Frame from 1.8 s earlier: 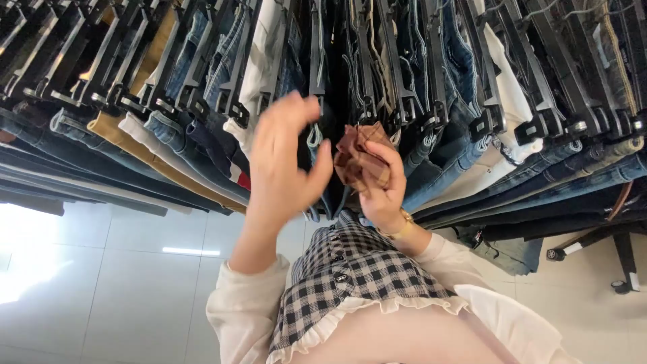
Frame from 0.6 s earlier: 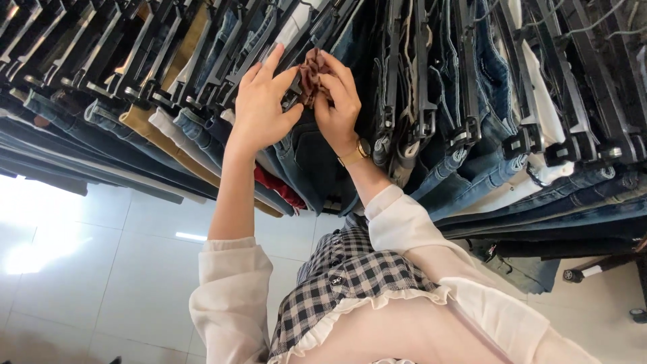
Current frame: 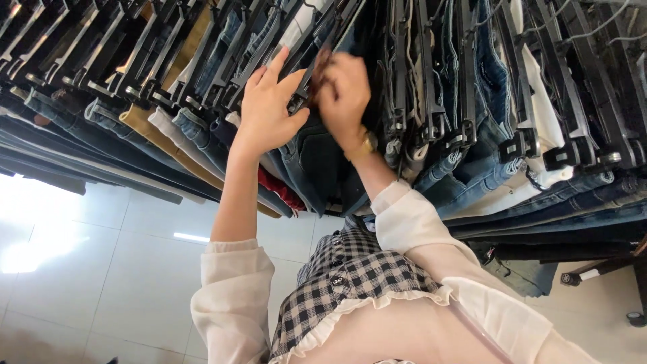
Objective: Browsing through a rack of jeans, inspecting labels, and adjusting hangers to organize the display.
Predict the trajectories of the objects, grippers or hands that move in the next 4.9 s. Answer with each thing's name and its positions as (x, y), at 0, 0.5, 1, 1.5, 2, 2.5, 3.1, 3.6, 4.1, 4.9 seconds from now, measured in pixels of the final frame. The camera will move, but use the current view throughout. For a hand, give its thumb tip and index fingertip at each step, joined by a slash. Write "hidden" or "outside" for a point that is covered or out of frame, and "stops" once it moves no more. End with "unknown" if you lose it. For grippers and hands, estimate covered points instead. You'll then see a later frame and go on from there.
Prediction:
brown checked cloth: (320, 71) (357, 15) (357, 4) (338, 40) (315, 82) (312, 202) (351, 157) (361, 81) (364, 84) (333, 19)
dark blue jeans on black hanger: (305, 119) (311, 113) (313, 110) (312, 113) (310, 128) (326, 128) (368, 116) (369, 130) (372, 133) (370, 123)
left hand: (306, 109)/(304, 76) (304, 112)/(309, 76) (309, 109)/(308, 73) (307, 111)/(306, 76) (312, 126)/(313, 83) (308, 199)/(312, 191) (353, 166)/(340, 146) (356, 82)/(356, 64) (372, 90)/(359, 83) (335, 32)/(331, 8)
right hand: (334, 80)/(326, 82) (365, 14)/outside (371, 22)/outside (368, 24)/outside (319, 109)/(303, 90) (326, 218)/(308, 189) (367, 122)/(384, 89) (383, 112)/(380, 92) (387, 103)/(380, 87) (382, 106)/(378, 85)

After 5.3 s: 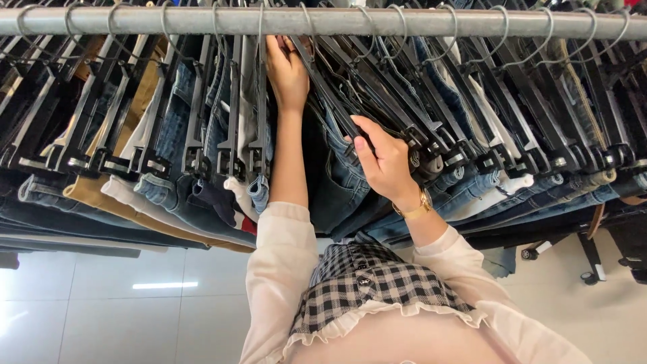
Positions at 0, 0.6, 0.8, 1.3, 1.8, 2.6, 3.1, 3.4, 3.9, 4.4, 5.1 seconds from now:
brown checked cloth: (286, 45) (290, 50) (290, 52) (313, 94) (329, 146) (351, 237) (270, 246) (254, 157) (250, 78) (259, 101) (277, 52)
dark blue jeans on black hanger: (348, 157) (346, 157) (347, 159) (347, 163) (357, 152) (324, 156) stops
blue jeans on black hanger: (258, 162) (258, 162) (258, 162) (258, 162) (258, 162) (258, 162) (261, 158) (232, 164) (235, 158) (236, 151) (235, 146)
left hand: (288, 54)/(283, 32) (285, 53)/(273, 20) (288, 63)/(289, 38) (313, 112)/(321, 93) (347, 175)/(357, 156) (362, 254)/(350, 220) (273, 168)/(254, 114) (239, 168)/(236, 120) (236, 161)/(238, 126) (226, 155)/(234, 110) (227, 144)/(238, 110)
right hand: (359, 140)/(354, 118) (359, 140)/(354, 118) (360, 140)/(354, 119) (361, 142)/(356, 121) (361, 153)/(361, 122) (357, 228)/(348, 229) (298, 242)/(279, 238) (268, 171)/(269, 138) (264, 96)/(256, 71) (272, 100)/(266, 96) (283, 57)/(290, 38)

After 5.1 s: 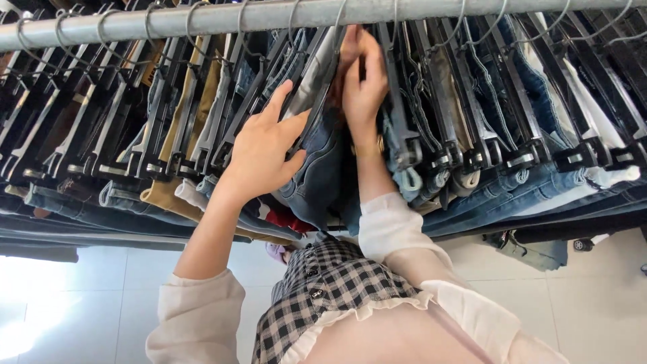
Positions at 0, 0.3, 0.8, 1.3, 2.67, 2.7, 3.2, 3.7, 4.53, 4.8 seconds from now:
brown checked cloth: (348, 49) (347, 45) (347, 32) hidden (324, 219) (321, 219) (336, 214) (356, 145) (342, 98) (323, 40)
blue jeans on black hanger: (313, 152) (317, 150) (317, 147) (315, 149) (329, 166) (329, 166) (342, 154) (382, 146) (373, 166) (365, 166)
left hand: (302, 149)/(313, 114) (306, 150)/(314, 116) (306, 147)/(317, 116) (307, 154)/(318, 115) (334, 255)/(337, 236) (325, 251)/(325, 232) (316, 210)/(330, 205) (365, 163)/(366, 135) (361, 116)/(360, 107) (316, 40)/(325, 41)
right hand: (355, 54)/(362, 33) (355, 65)/(358, 38) (354, 32)/(354, 5) outside (342, 257)/(333, 210) (337, 261)/(321, 208) (335, 206)/(335, 174) (384, 165)/(384, 137) (392, 153)/(385, 131) (386, 155)/(380, 132)

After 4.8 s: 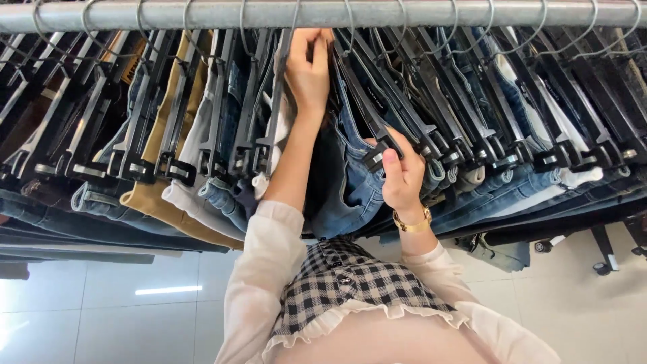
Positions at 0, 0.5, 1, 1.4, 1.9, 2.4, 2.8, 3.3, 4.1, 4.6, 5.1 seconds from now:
brown checked cloth: (326, 38) (326, 48) (326, 57) (326, 64) (351, 176) (312, 153) (260, 101) (271, 146) (292, 59) (290, 72) (277, 58)
white pants on black hanger: (266, 159) (266, 159) (266, 159) (266, 159) (266, 159) (294, 144) (272, 167) (261, 167) (276, 160) (278, 156) (271, 156)
left hand: (318, 38)/(327, 39) (331, 39)/(338, 34) (323, 39)/(330, 27) (338, 79)/(342, 63) (340, 167)/(341, 151) (319, 169)/(284, 121) (266, 154)/(262, 122) (256, 155)/(266, 121) (263, 155)/(267, 110) (266, 152)/(273, 102) (263, 154)/(269, 107)
right hand: (389, 150)/(381, 128) (391, 148)/(381, 128) (395, 147)/(382, 129) (406, 140)/(391, 120) (337, 240)/(378, 223) (327, 163)/(327, 141) (266, 122)/(257, 107) (265, 156)/(261, 139) (286, 64)/(292, 37) (285, 78)/(294, 45) (290, 9)/outside

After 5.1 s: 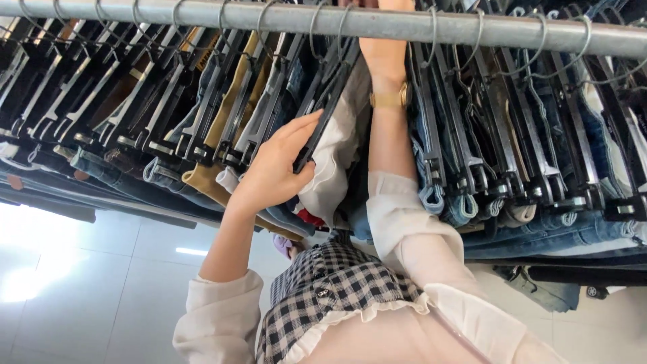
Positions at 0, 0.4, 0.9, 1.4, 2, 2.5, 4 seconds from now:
brown checked cloth: (340, 70) (331, 57) (316, 171) (306, 252) (341, 167) (367, 88) (359, 57)
white pants on black hanger: (318, 167) (315, 169) (338, 136) (338, 136) (372, 187) (382, 186) (368, 183)
left hand: (311, 162)/(324, 118) (308, 164)/(319, 122) (321, 187)/(299, 138) (300, 252)/(309, 227) (333, 173)/(322, 154) (365, 109)/(355, 83) (351, 55)/(357, 26)
right hand: (360, 21)/outside (359, 78)/(342, 49) (345, 177)/(319, 176) (337, 210)/(328, 168) (385, 170)/(393, 149) (405, 170)/(410, 142) (402, 167)/(401, 140)

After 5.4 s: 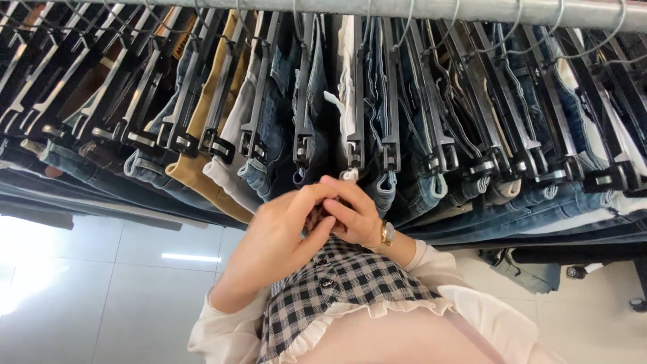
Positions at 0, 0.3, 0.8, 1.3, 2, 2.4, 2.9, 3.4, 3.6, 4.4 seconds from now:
brown checked cloth: (319, 215) (306, 208) (258, 120) (281, 119) (295, 88) (299, 76) (291, 92) (327, 32) (323, 48) (316, 81)
dark navy pants on black hanger: (304, 154) (299, 135) (296, 88) (264, 140) (278, 142) (276, 140) (278, 140) (282, 139) stops
left hand: (329, 219)/(336, 198) (311, 150)/(277, 93) (273, 145)/(270, 81) (264, 147)/(265, 87) (265, 147)/(273, 83) (263, 147)/(271, 85) (265, 144)/(271, 83) (266, 148)/(277, 86) (266, 146)/(275, 84) (275, 143)/(275, 83)
right hand: (318, 220)/(319, 202) (318, 196)/(305, 190) (274, 141)/(251, 120) (272, 148)/(264, 130) (300, 101)/(290, 85) (298, 73)/(292, 65) (289, 98)/(286, 87) (322, 44)/(319, 33) (316, 32)/(331, 19) (304, 76)/(320, 55)

